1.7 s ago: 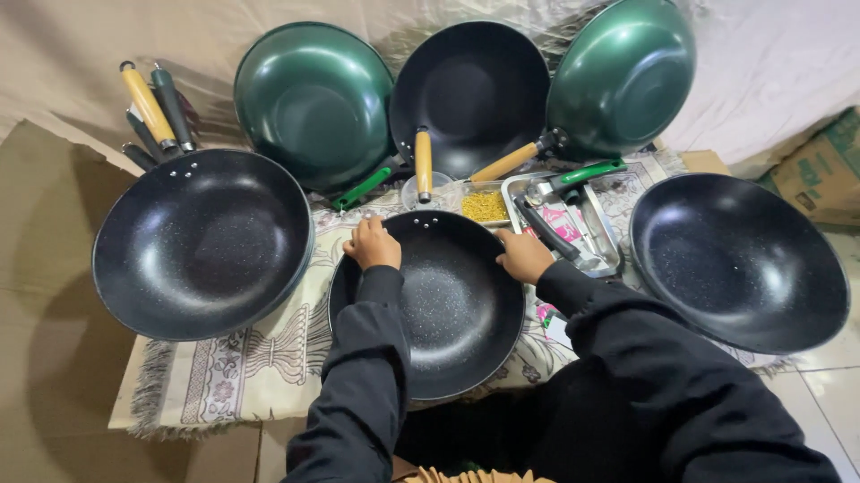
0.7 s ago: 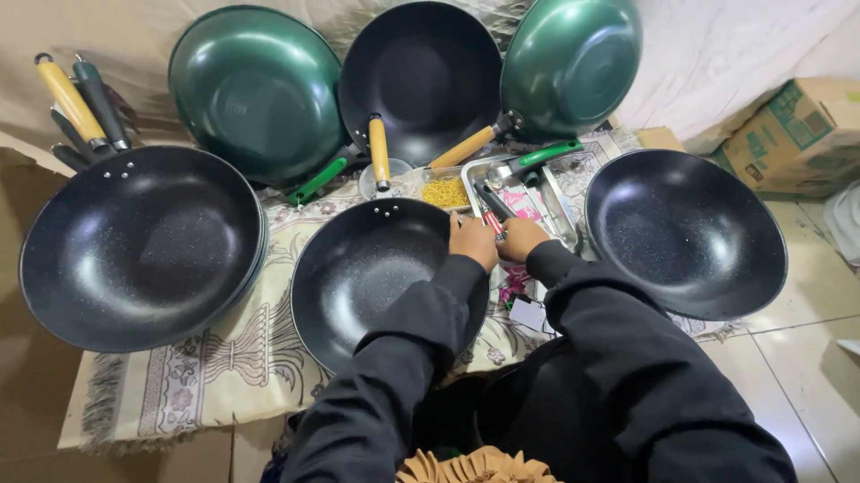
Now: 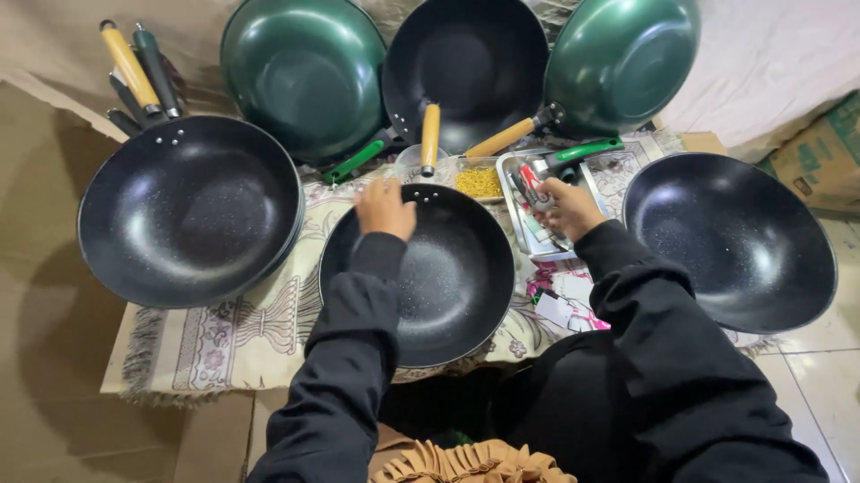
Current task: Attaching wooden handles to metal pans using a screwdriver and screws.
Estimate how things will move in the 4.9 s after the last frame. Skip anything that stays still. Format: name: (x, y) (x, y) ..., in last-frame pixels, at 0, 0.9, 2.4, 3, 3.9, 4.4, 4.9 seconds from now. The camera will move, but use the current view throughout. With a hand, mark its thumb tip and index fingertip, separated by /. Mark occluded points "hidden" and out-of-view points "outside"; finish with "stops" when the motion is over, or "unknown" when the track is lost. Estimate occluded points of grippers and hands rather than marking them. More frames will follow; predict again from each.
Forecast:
red and white screwdriver: (531, 181) (426, 238) stops
left hand: (412, 205)/(399, 184) (428, 242)/(411, 229) (429, 243)/(423, 247) (427, 247)/(421, 242) (430, 247)/(412, 238) (431, 245)/(416, 236) (433, 245)/(417, 231)
right hand: (536, 188)/(538, 193) (427, 262)/(434, 261) (417, 258)/(427, 246) (418, 267)/(431, 238) (424, 265)/(437, 245) (421, 263)/(434, 244) (422, 263)/(430, 250)

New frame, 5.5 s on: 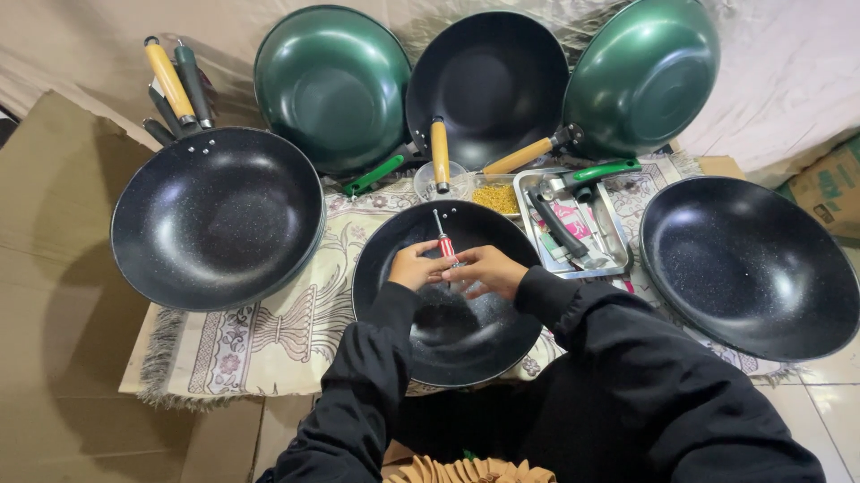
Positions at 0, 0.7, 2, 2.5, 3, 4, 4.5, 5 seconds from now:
right hand: (446, 277)/(451, 261) (448, 279)/(452, 265) (456, 281)/(468, 245) (450, 280)/(456, 268) (453, 281)/(465, 247) (452, 288)/(459, 272) (452, 290)/(456, 264) (453, 287)/(458, 261)

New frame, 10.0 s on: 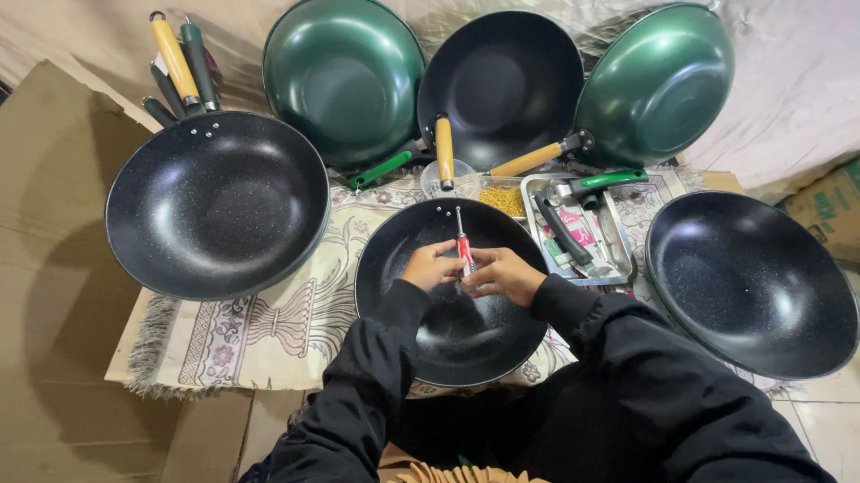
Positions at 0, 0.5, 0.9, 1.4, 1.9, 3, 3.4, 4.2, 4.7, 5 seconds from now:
red and white screwdriver: (462, 244) (463, 244) (462, 244) (462, 244) (462, 243) (461, 242) (460, 244) (498, 212) (568, 210) (557, 232)
left hand: (464, 262)/(451, 241) (464, 260)/(446, 237) (467, 264)/(450, 239) (467, 264)/(451, 237) (469, 264)/(454, 238) (466, 260)/(449, 238) (467, 259)/(449, 240) (508, 240)/(490, 211) (566, 229)/(556, 203) (559, 245)/(554, 231)
right hand: (460, 283)/(463, 252) (460, 279)/(466, 250) (460, 280)/(467, 249) (461, 276)/(467, 249) (462, 274)/(465, 244) (458, 277)/(463, 249) (461, 276)/(462, 248) (496, 254)/(497, 222) (563, 232)/(573, 227) (553, 251)/(563, 250)

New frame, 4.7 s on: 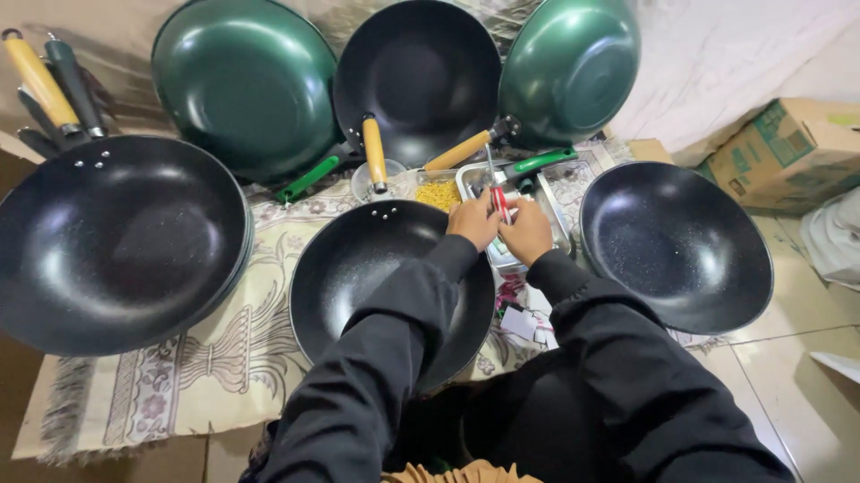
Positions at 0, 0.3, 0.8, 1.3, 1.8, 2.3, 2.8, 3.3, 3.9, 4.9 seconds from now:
black wok with wooden handle: (391, 295) (391, 295) (393, 289) (379, 302) (375, 298) (371, 306) (364, 307) (365, 303) (358, 298) (358, 298)
red and white screwdriver: (497, 195) (492, 218) (492, 216) hidden hidden hidden hidden (486, 216) stops
left hand: (500, 214)/(487, 189) (496, 230)/(490, 217) (492, 254)/(487, 210) (487, 300)/(481, 223) (452, 236)/(429, 198) (449, 267)/(446, 223) (470, 254)/(451, 235) (468, 271)/(470, 231) (440, 193)/(439, 187) (434, 156)/(436, 158)
right hand: (497, 217)/(507, 210) (492, 236)/(503, 234) (496, 239)/(507, 234) (477, 222)/(471, 220) (462, 244)/(471, 251) (487, 210)/(474, 198) (485, 233)/(481, 215) (512, 228)/(499, 219) (456, 184)/(457, 181) (448, 169)/(452, 164)

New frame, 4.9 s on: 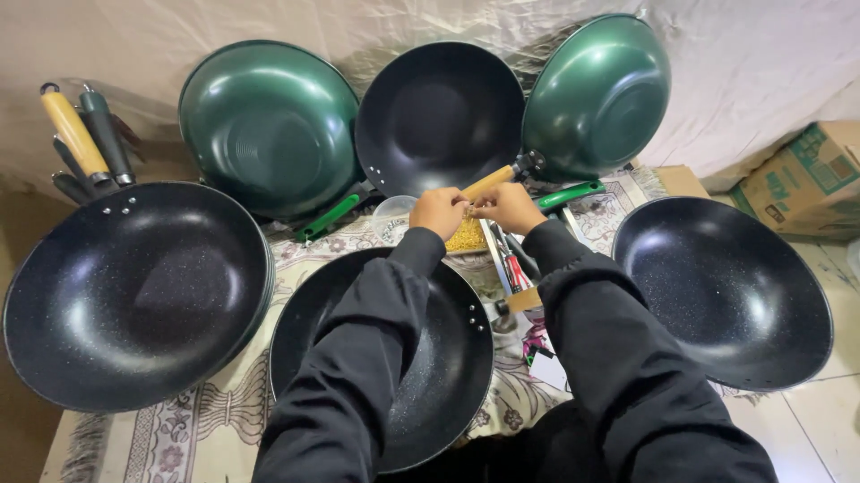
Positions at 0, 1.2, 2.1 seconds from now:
small screw: (469, 205) (500, 214) (563, 218)
left hand: (462, 205)/(464, 207) (495, 220)/(496, 219) (546, 243)/(538, 247)
right hand: (476, 216)/(479, 210) (512, 217)/(514, 213) (573, 201)/(585, 207)

